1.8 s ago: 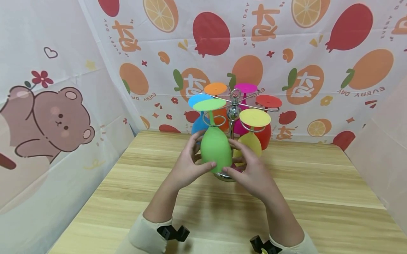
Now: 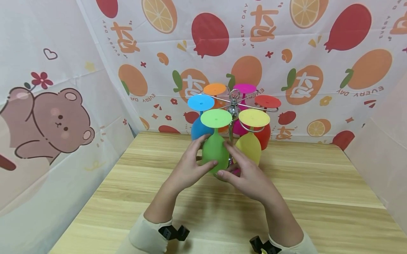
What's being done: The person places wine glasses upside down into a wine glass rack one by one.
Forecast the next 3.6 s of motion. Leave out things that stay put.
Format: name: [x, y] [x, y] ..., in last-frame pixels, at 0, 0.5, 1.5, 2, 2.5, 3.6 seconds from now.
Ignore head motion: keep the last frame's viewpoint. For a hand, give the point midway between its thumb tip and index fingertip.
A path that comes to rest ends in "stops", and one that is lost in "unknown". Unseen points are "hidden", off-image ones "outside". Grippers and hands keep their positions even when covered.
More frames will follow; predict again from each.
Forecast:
right hand: [210, 157] [208, 158] [210, 156] [210, 158] [216, 154] [238, 142]

